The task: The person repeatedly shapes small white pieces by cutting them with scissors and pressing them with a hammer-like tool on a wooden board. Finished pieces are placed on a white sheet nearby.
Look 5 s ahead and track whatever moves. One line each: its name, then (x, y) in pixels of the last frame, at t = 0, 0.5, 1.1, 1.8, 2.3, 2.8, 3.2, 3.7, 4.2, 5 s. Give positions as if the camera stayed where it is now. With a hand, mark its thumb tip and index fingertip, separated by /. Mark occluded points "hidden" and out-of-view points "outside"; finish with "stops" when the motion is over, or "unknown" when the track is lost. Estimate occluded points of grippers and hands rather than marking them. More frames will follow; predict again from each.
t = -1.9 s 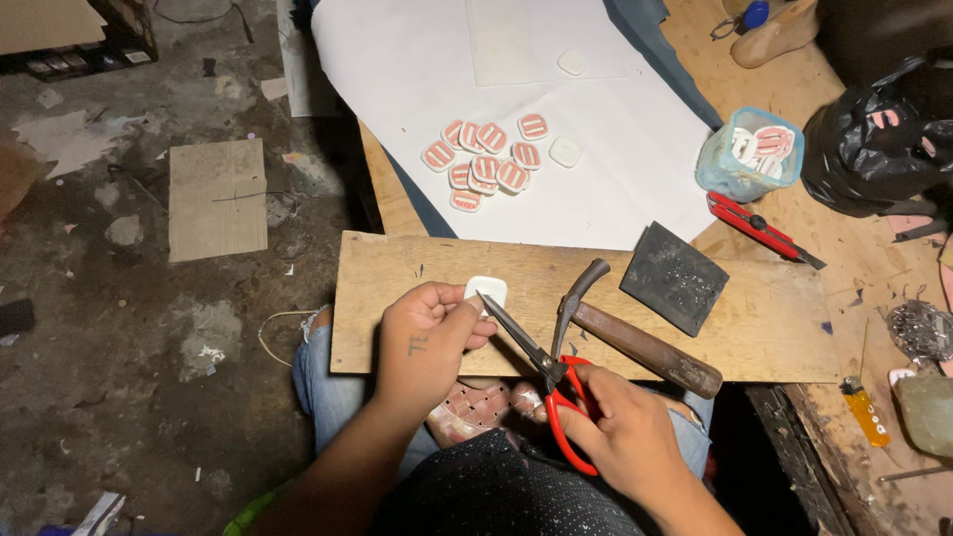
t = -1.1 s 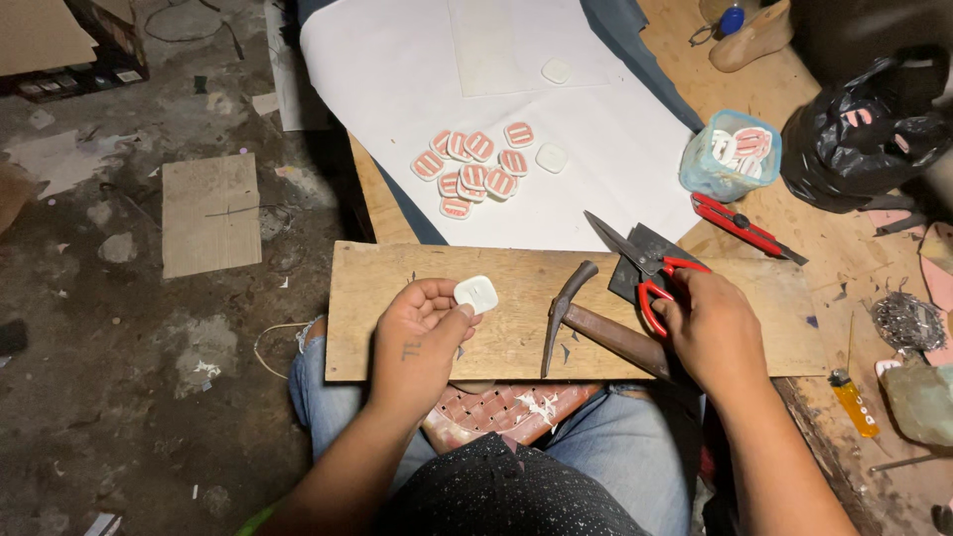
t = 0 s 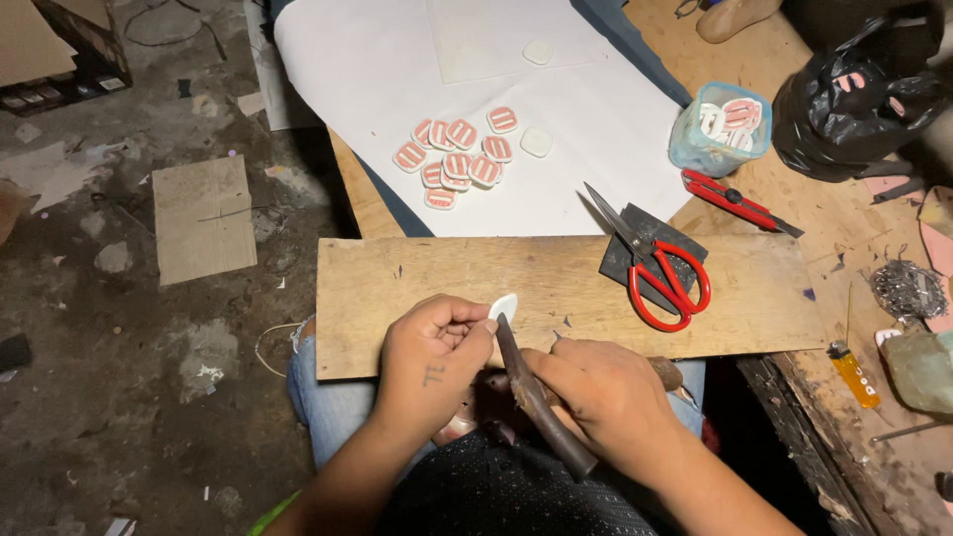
wooden-handled hammer: (558, 398) (583, 416) (603, 351) (568, 398) (585, 406) (608, 315) (555, 310) (550, 291) (560, 317) (553, 298)
small white slotted buckle piece: (503, 310) (518, 359) (522, 337) (511, 325) (524, 359) (500, 308) stops
left hand: (490, 327)/(492, 318) (494, 351)/(500, 346) (518, 359)/(518, 340) (495, 336)/(498, 322) (498, 356)/(503, 349) (487, 332)/(493, 320) (484, 328)/(491, 317) (474, 323)/(485, 306) (489, 326)/(487, 318) (499, 331)/(490, 318)
right hand: (530, 398)/(522, 362) (546, 417)/(539, 394) (549, 364)/(548, 344) (529, 398)/(538, 365) (527, 400)/(552, 386) (593, 341)/(609, 308) (543, 334)/(550, 308) (539, 316)/(543, 293) (544, 338)/(548, 316) (541, 320)/(541, 288)

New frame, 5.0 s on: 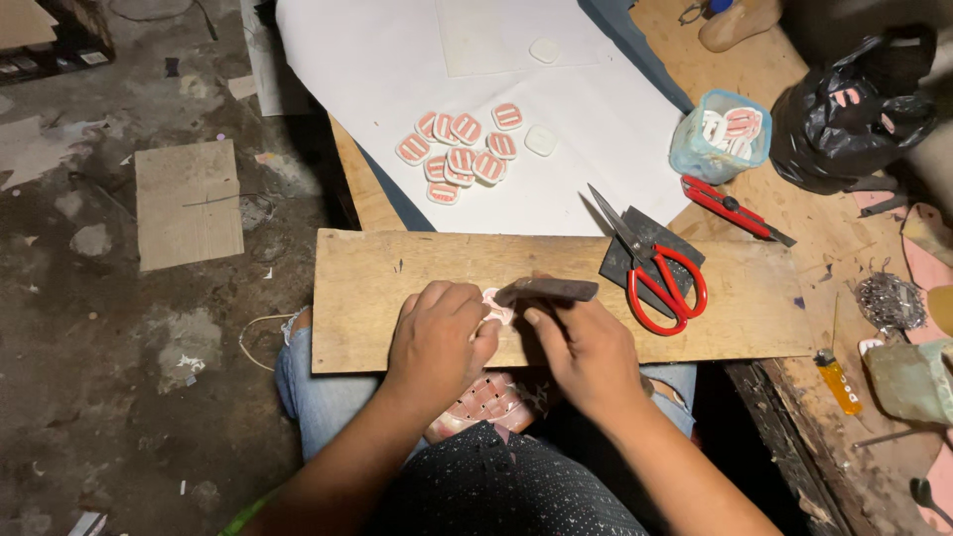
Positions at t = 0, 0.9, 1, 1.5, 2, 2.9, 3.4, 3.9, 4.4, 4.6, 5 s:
wooden-handled hammer: (551, 298) (603, 336) (594, 344) (568, 407) (570, 408) (571, 399) (580, 336) (541, 327) (532, 327) (568, 298) (608, 340)
small white slotted buckle piece: (497, 305) (498, 348) (501, 349) (498, 329) (510, 349) (519, 356) (497, 322) (491, 319) (490, 315) (498, 319) (485, 317)
left hand: (496, 328)/(487, 315) (494, 377)/(503, 338) (492, 367)/(499, 337) (492, 340)/(492, 309) (496, 355)/(511, 336) (493, 354)/(508, 342) (480, 352)/(487, 331) (488, 353)/(491, 332) (493, 353)/(489, 342) (503, 350)/(490, 335) (472, 317)/(477, 301)
right hand: (539, 319)/(540, 286) (575, 345)/(575, 334) (564, 351)/(567, 338) (541, 406)/(551, 377) (538, 407)/(544, 388) (526, 403)/(541, 389) (558, 357)/(561, 331) (522, 342)/(516, 304) (514, 341)/(510, 313) (554, 330)/(545, 312) (591, 371)/(612, 316)

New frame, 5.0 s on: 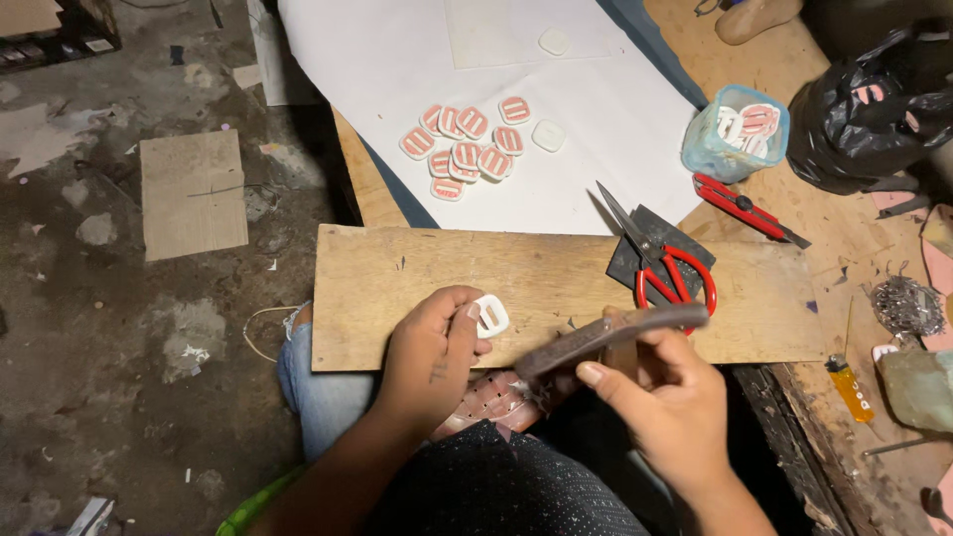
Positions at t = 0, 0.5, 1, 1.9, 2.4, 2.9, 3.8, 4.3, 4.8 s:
wooden-handled hammer: (614, 342) (592, 374) (564, 403) (563, 402) (589, 325) (532, 319) (581, 337) (610, 370) (562, 403)
small white slotted buckle piece: (488, 316) (488, 346) (493, 348) (503, 343) (498, 311) (482, 304) (495, 306) (488, 327) (497, 343)
left hand: (475, 316)/(481, 300) (489, 351)/(498, 340) (491, 359)/(505, 346) (487, 347)/(500, 336) (485, 333)/(489, 318) (481, 335)/(484, 324) (494, 332)/(493, 302) (485, 330)/(490, 309) (493, 343)/(503, 328)
right hand: (596, 374)/(619, 318) (557, 391)/(553, 351) (522, 401)/(528, 358) (528, 399)/(529, 354) (575, 354)/(583, 323) (533, 344)/(520, 301) (584, 364)/(573, 310) (564, 380)/(573, 354) (526, 393)/(526, 360)

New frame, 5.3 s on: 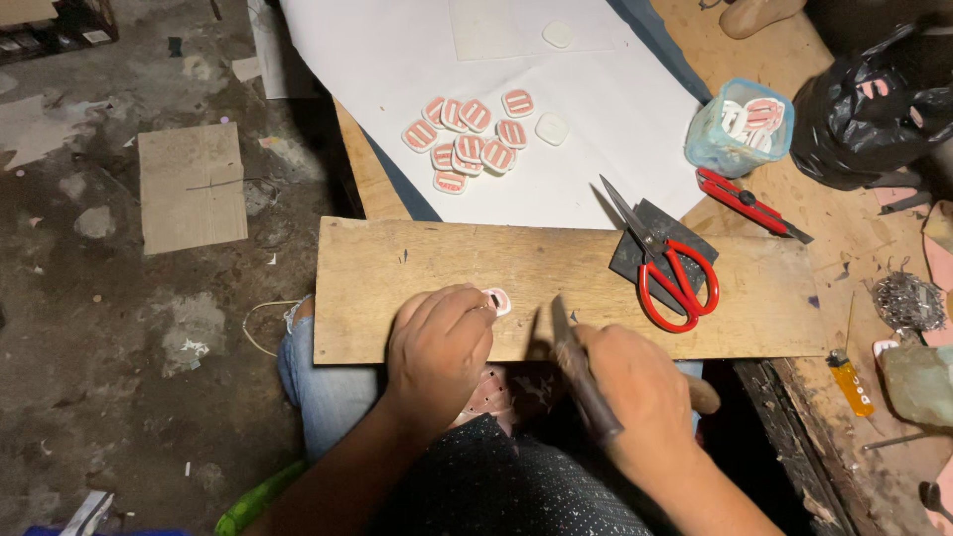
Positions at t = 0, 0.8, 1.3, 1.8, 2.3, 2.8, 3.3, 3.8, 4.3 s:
wooden-handled hammer: (593, 375) (540, 330) (580, 316) (599, 306) stops
small white slotted buckle piece: (496, 302) (490, 305) (490, 307) (489, 310) (556, 283) (739, 129) hidden hidden hidden
small white rounded square piece: (551, 130) (551, 130) (551, 130) (551, 130) (551, 130) (551, 130) (551, 128) (513, 276) (497, 293)
left hand: (486, 320)/(489, 312) (484, 325)/(482, 318) (483, 328)/(481, 314) (485, 323)/(482, 274) (505, 306)/(497, 269) (493, 276)/(478, 267) (496, 278)/(477, 275) (508, 300)/(497, 242) (480, 300)/(477, 278)
right hand: (569, 370)/(574, 341) (537, 350)/(518, 311) (571, 321)/(562, 277) (562, 310)/(563, 271) (576, 288)/(575, 276) (757, 150)/(744, 144) (549, 152)/(562, 128) (523, 275)/(521, 256) (654, 289)/(677, 261)

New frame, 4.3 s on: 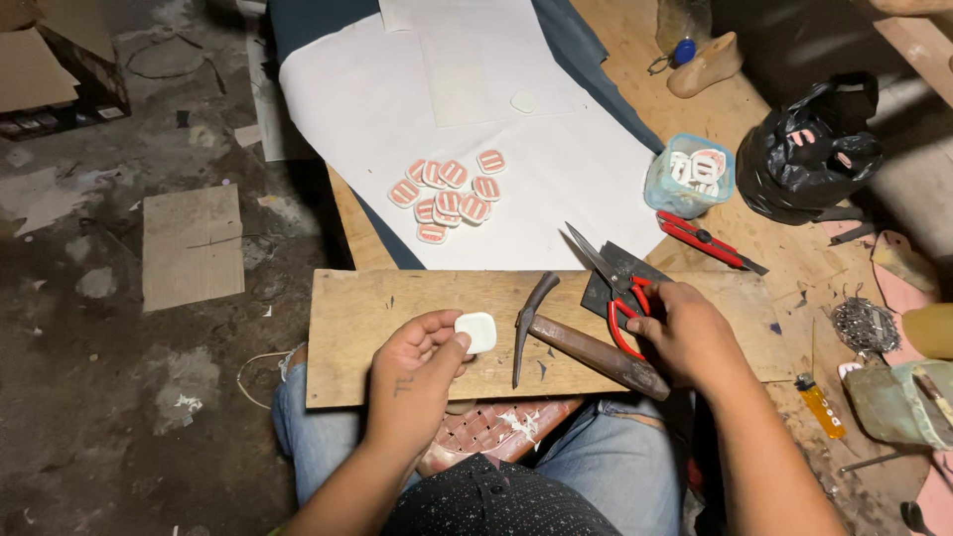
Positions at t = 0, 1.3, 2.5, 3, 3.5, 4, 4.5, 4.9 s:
red-handled scissors: (621, 289) (538, 408) (531, 411) (523, 405) stops
small white rounded square piece: (475, 332) (463, 329) (455, 323) (456, 324) (453, 324) (441, 318) (440, 317) (446, 328)
left hand: (464, 340)/(461, 319) (442, 327)/(449, 311) (447, 333)/(451, 312) (449, 333)/(449, 315) (446, 336)/(448, 315) (437, 330)/(437, 312) (438, 331)/(437, 316) (445, 339)/(448, 323)
right hand: (631, 324)/(651, 296) (580, 432)/(531, 433) (541, 450)/(539, 438) (534, 448)/(530, 434) (532, 445)/(530, 428) (536, 446)/(539, 418) stops

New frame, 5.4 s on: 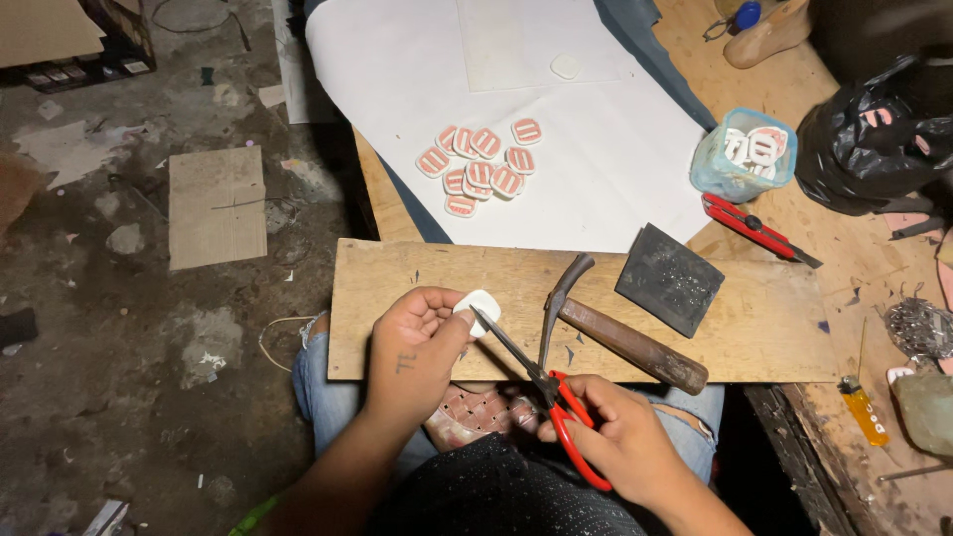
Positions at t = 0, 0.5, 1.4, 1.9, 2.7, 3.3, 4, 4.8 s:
right hand: (561, 423)/(557, 399) (565, 419)/(568, 388) (558, 434)/(548, 411) (558, 435)/(551, 413) (560, 430)/(546, 419) (566, 420)/(553, 418) (564, 434)/(561, 419) (558, 430)/(548, 421)

